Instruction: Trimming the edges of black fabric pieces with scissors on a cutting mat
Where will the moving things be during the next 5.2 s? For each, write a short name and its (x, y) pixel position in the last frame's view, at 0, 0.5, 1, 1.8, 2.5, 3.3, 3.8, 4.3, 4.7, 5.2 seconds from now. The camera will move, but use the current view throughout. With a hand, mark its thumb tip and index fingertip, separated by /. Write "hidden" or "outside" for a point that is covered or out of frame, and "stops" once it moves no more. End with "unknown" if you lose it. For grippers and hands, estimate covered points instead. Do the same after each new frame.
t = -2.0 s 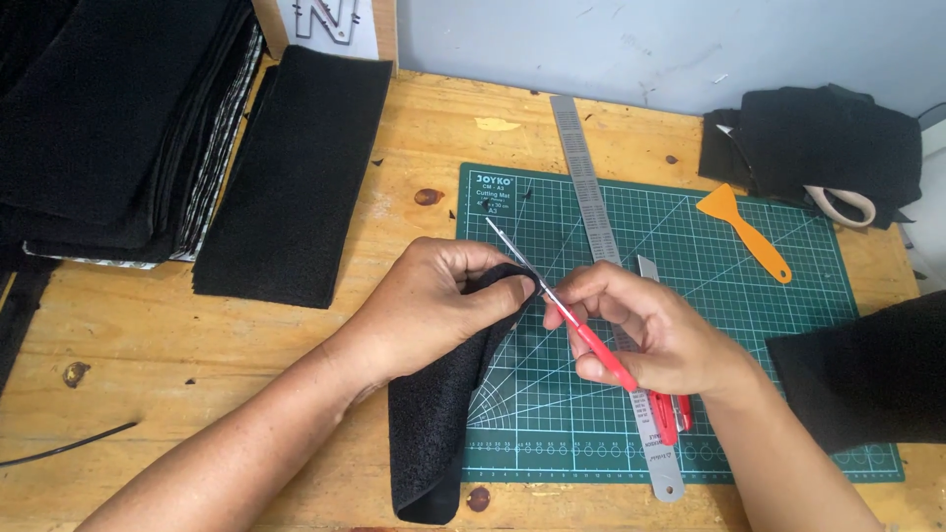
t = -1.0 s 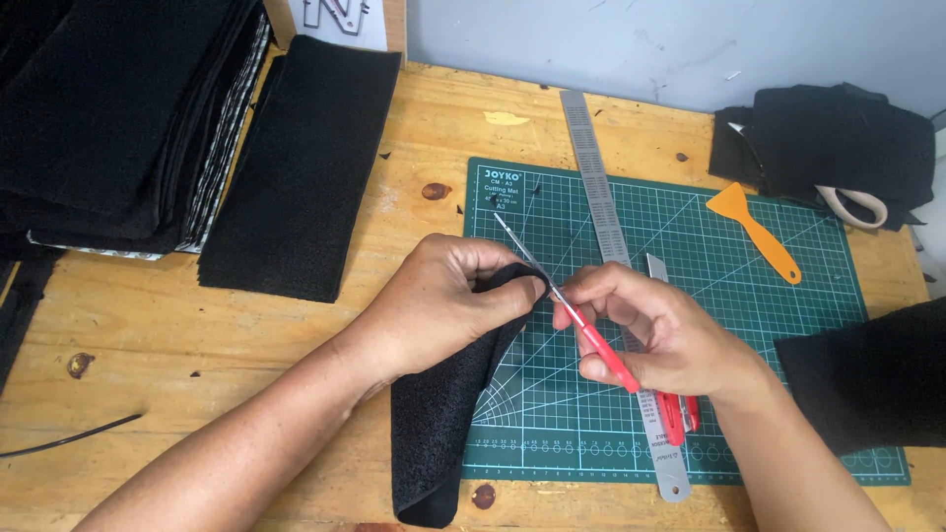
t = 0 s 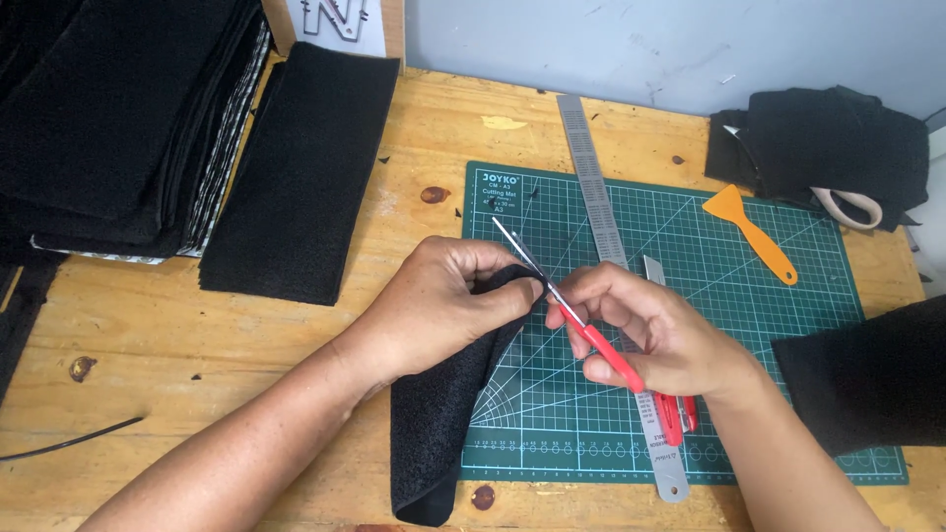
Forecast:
red-handled scissors: (568, 307) (561, 308) (558, 305) (619, 239) (599, 268) (732, 219) (705, 215) (618, 241) (629, 262) (646, 267)
black fabric piece with rounded corners: (442, 392) (439, 393) (440, 391) (469, 359) (489, 319) (552, 232) (507, 240) (489, 248) (495, 254) (509, 279)
left hand: (538, 286)/(545, 289) (535, 286)/(541, 289) (532, 287)/(538, 290) (529, 238)/(539, 222) (472, 186)/(471, 167) (524, 263)/(538, 244) (497, 228)/(513, 210) (489, 222)/(494, 190) (497, 229)/(486, 175) (495, 243)/(499, 170)
right hand: (581, 374)/(561, 315) (575, 373)/(560, 320) (572, 367)/(562, 317) (618, 296)/(608, 235) (643, 338)/(603, 266) (665, 267)/(633, 183) (650, 244)/(622, 197) (591, 273)/(619, 231) (628, 293)/(647, 271) (625, 301)/(645, 305)

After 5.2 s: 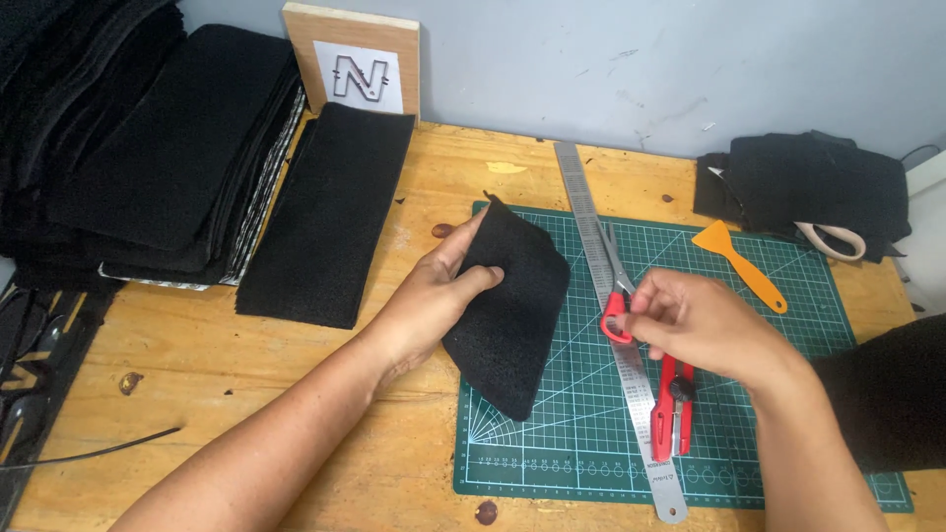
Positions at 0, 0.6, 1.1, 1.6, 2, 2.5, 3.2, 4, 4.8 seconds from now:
red-handled scissors: (619, 288) (689, 297) (689, 297) (689, 297) (689, 297) (689, 297) (644, 280) (605, 271) (565, 302)
black fabric piece with rounded corners: (511, 306) (563, 320) (601, 279) (613, 233) (589, 264) (526, 318) (500, 332) (499, 341) (486, 371)
left hand: (498, 273)/(502, 210) (544, 325)/(568, 276) (529, 360)/(540, 342) (497, 271)/(494, 271) (510, 272)/(506, 259) (512, 266)/(519, 268) (501, 254)/(510, 255) (515, 265)/(521, 268) (525, 281)/(522, 301)
right hand: (620, 327)/(639, 331) (624, 272)/(633, 241) (675, 238)/(671, 222) (703, 219)/(696, 210) (654, 248)/(648, 236) (618, 268)/(610, 270) (636, 288)/(644, 279) (601, 304)/(586, 305) (618, 374)/(572, 316)

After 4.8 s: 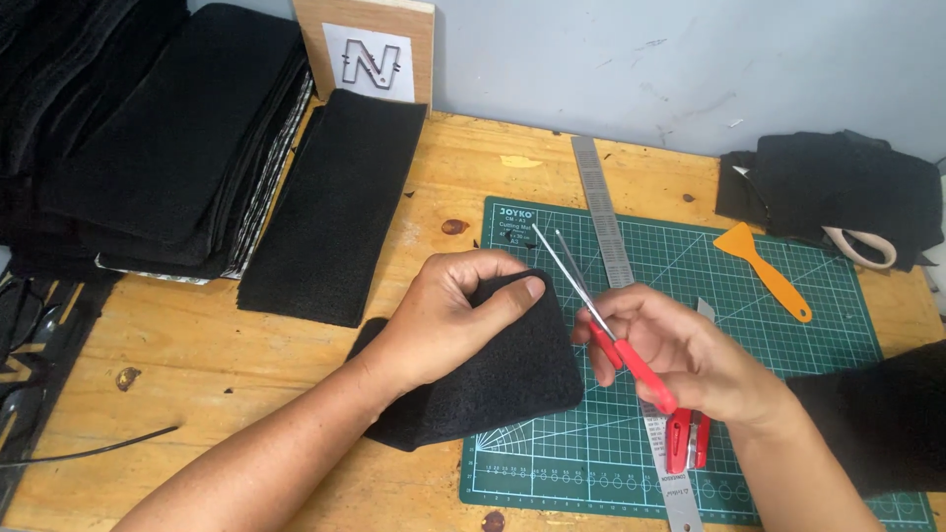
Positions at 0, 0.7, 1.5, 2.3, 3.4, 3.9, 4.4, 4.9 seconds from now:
red-handled scissors: (603, 327) (581, 331) (585, 311) (577, 309) (569, 309) (572, 325) (570, 329) (568, 319)
black fabric piece with rounded corners: (495, 377) (482, 390) (480, 386) (476, 384) (472, 386) (476, 388) (477, 391) (467, 393)
left hand: (538, 283)/(534, 304) (546, 304)/(552, 317) (542, 307)/(566, 309) (546, 301)/(570, 303) (548, 309)/(556, 315) (549, 304)/(557, 313) (548, 311)/(558, 316) (538, 323)/(568, 323)
right hand: (638, 387)/(587, 321) (639, 399)/(578, 331) (605, 381)/(591, 304) (603, 370)/(586, 301) (605, 373)/(586, 308) (624, 390)/(591, 329) (644, 400)/(586, 327) (612, 385)/(586, 312)

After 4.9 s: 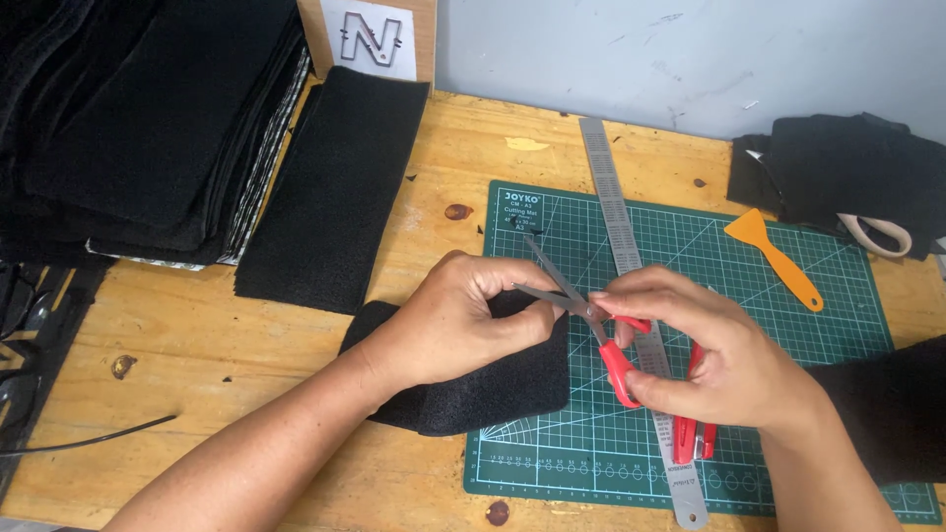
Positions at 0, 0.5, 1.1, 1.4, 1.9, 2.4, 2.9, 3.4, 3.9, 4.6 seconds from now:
red-handled scissors: (590, 313) (594, 316) (658, 265) (644, 269) (648, 261) (593, 294) (760, 186) (733, 213) (743, 194) (666, 264)
black fabric piece with rounded corners: (473, 384) (472, 385) (510, 347) (522, 330) (530, 338) (536, 312) (634, 205) (617, 204) (596, 192) (546, 272)
left hand: (547, 313)/(578, 313) (554, 311)/(580, 312) (519, 225)/(534, 208) (513, 223)/(522, 198) (545, 260)/(554, 243) (512, 220)/(533, 205) (548, 319)/(546, 304) (542, 280)/(518, 206) (510, 225)/(509, 204) (526, 249)/(526, 244)
right hand: (621, 377)/(596, 302) (626, 373)/(599, 305) (661, 335)/(653, 268) (648, 341)/(642, 267) (646, 327)/(631, 253) (619, 365)/(594, 291) (726, 241)/(754, 187) (712, 285)/(708, 207) (710, 248)/(721, 191) (655, 328)/(661, 254)

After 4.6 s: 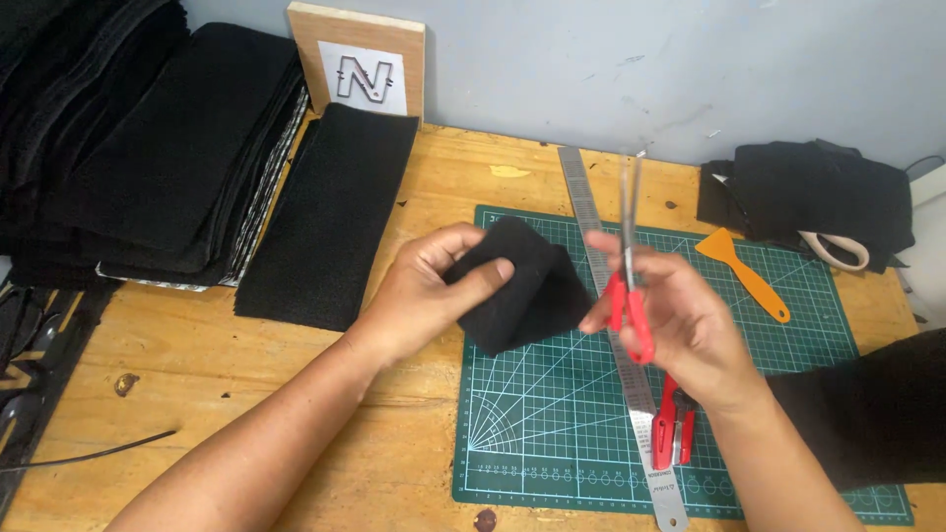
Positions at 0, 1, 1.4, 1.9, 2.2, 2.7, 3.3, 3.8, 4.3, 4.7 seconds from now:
red-handled scissors: (628, 278) (543, 347) (588, 310) (582, 298) (553, 317) (582, 301) (586, 328) (584, 333) (577, 333) (574, 333)
black fabric piece with rounded corners: (525, 288) (522, 303) (531, 326) (521, 322) (523, 339) (488, 376) (477, 382) (474, 390) stops
left hand: (506, 267)/(506, 263) (521, 274)/(506, 256) (531, 295)/(528, 273) (530, 299)/(546, 264) (524, 290)/(508, 300) (527, 296)/(531, 281) (523, 289)/(527, 275) (528, 298)/(533, 286) stops
right hand: (622, 336)/(624, 269) (566, 409)/(543, 343) (592, 380)/(577, 305) (586, 362)/(584, 294) (570, 375)/(556, 311) (582, 366)/(576, 292) (607, 391)/(572, 327) (608, 396)/(570, 333) (601, 402)/(572, 334) (600, 402)/(570, 328)

